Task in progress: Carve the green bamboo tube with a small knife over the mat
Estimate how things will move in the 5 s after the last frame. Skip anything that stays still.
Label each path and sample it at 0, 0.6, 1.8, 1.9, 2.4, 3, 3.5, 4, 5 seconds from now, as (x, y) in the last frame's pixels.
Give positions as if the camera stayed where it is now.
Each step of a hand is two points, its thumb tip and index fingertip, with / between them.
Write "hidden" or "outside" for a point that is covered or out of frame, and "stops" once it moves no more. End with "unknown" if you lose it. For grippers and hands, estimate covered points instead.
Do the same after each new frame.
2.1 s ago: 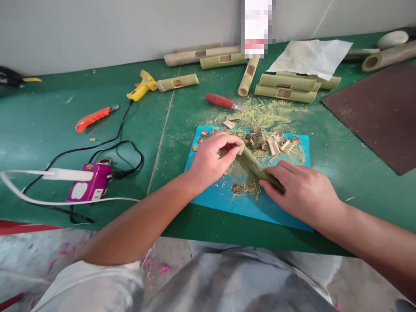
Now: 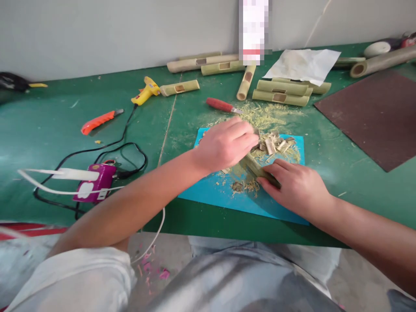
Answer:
green bamboo tube: (255, 168) (252, 163) (254, 164) (256, 165) (256, 167) (255, 167) (256, 167) (261, 177) (261, 177)
small dark piece of sandpaper: (256, 139) (263, 57) hidden hidden hidden (242, 157) (246, 156) (242, 146) (261, 163)
left hand: (255, 142)/(253, 144) (259, 46)/(264, 57) (237, 156)/(241, 153) (241, 148)/(244, 147) (243, 155)/(244, 157) (239, 159)/(248, 153) (241, 154)/(246, 151) (242, 153)/(243, 144) (254, 167)/(260, 157)
right hand: (262, 176)/(268, 177) (263, 176)/(268, 174) (262, 176)/(268, 173) (262, 176)/(268, 174) (262, 176)/(268, 175) (261, 177)/(268, 175) (262, 176)/(269, 176) (263, 167)/(264, 149) (258, 168)/(265, 175)

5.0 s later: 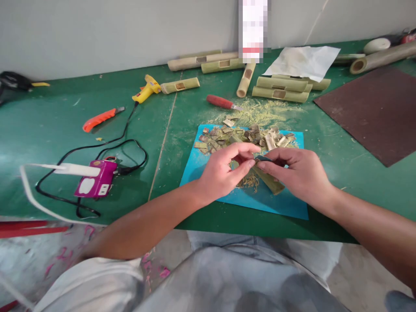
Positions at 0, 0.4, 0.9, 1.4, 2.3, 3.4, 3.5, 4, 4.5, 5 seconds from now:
green bamboo tube: (261, 171) (261, 171) (261, 171) (261, 171) (261, 171) (255, 165) (254, 164) stops
small dark piece of sandpaper: (260, 158) (260, 160) (256, 156) (257, 160) (258, 180) (230, 149) (229, 149) (232, 136) hidden hidden
left hand: (253, 162)/(259, 152) (255, 165)/(259, 159) (252, 160)/(253, 156) (255, 162)/(253, 162) (252, 184)/(250, 192) (239, 149)/(240, 144) (238, 149)/(239, 143) (240, 146)/(241, 146) (243, 148)/(243, 148) (248, 154)/(250, 152)
right hand: (257, 163)/(264, 170) (260, 162)/(259, 168) (256, 166)/(258, 157) (260, 165)/(261, 163) (270, 187)/(268, 192) (259, 174)/(266, 172) (260, 174)/(267, 172) stops

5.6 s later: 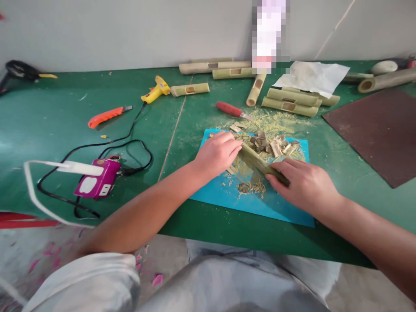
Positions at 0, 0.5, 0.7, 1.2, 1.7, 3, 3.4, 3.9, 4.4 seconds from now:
left hand: (239, 145)/(241, 144) (244, 153)/(246, 152) (244, 153)/(246, 153) (245, 156)/(248, 155) (244, 154)/(246, 155) (249, 161)/(252, 160) (244, 155)/(245, 155) (241, 151)/(243, 151) (240, 150)/(242, 151)

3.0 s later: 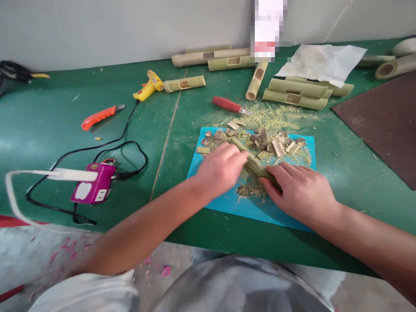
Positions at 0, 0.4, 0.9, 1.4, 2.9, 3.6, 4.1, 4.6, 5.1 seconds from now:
left hand: (249, 163)/(253, 161) (243, 157)/(245, 156) (240, 152)/(242, 152) (239, 152)/(241, 152) (241, 153)/(245, 153) (242, 152)/(247, 151) (242, 155)/(245, 151) (241, 155)/(243, 151) (241, 157)/(241, 149)

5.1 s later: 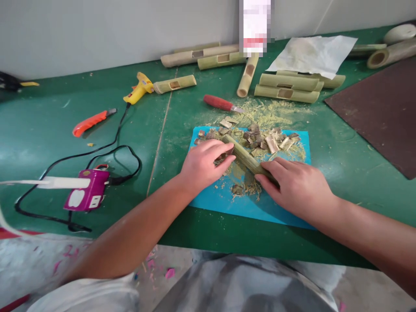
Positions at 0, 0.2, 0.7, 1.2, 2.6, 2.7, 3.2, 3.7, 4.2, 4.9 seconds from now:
left hand: (234, 155)/(234, 146) (232, 153)/(233, 146) (234, 152)/(238, 149) (232, 151)/(235, 148) (226, 144)/(230, 142) (227, 145)/(231, 142) (232, 149)/(234, 146) (237, 154)/(239, 151) (234, 152)/(237, 145) (232, 151)/(235, 147)

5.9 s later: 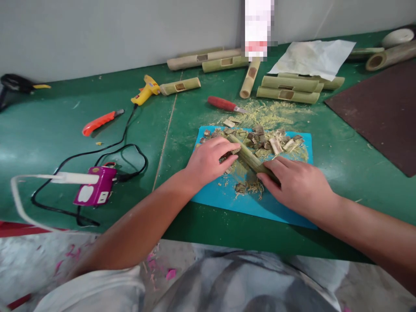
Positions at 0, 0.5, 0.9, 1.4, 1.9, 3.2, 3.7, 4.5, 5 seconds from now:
left hand: (236, 155)/(239, 148) (239, 152)/(242, 148) (238, 152)/(242, 149) (239, 151)/(242, 149) (236, 147)/(239, 145) (243, 151)/(245, 149) (241, 152)/(246, 150) (240, 145)/(243, 145) (235, 142)/(237, 142)

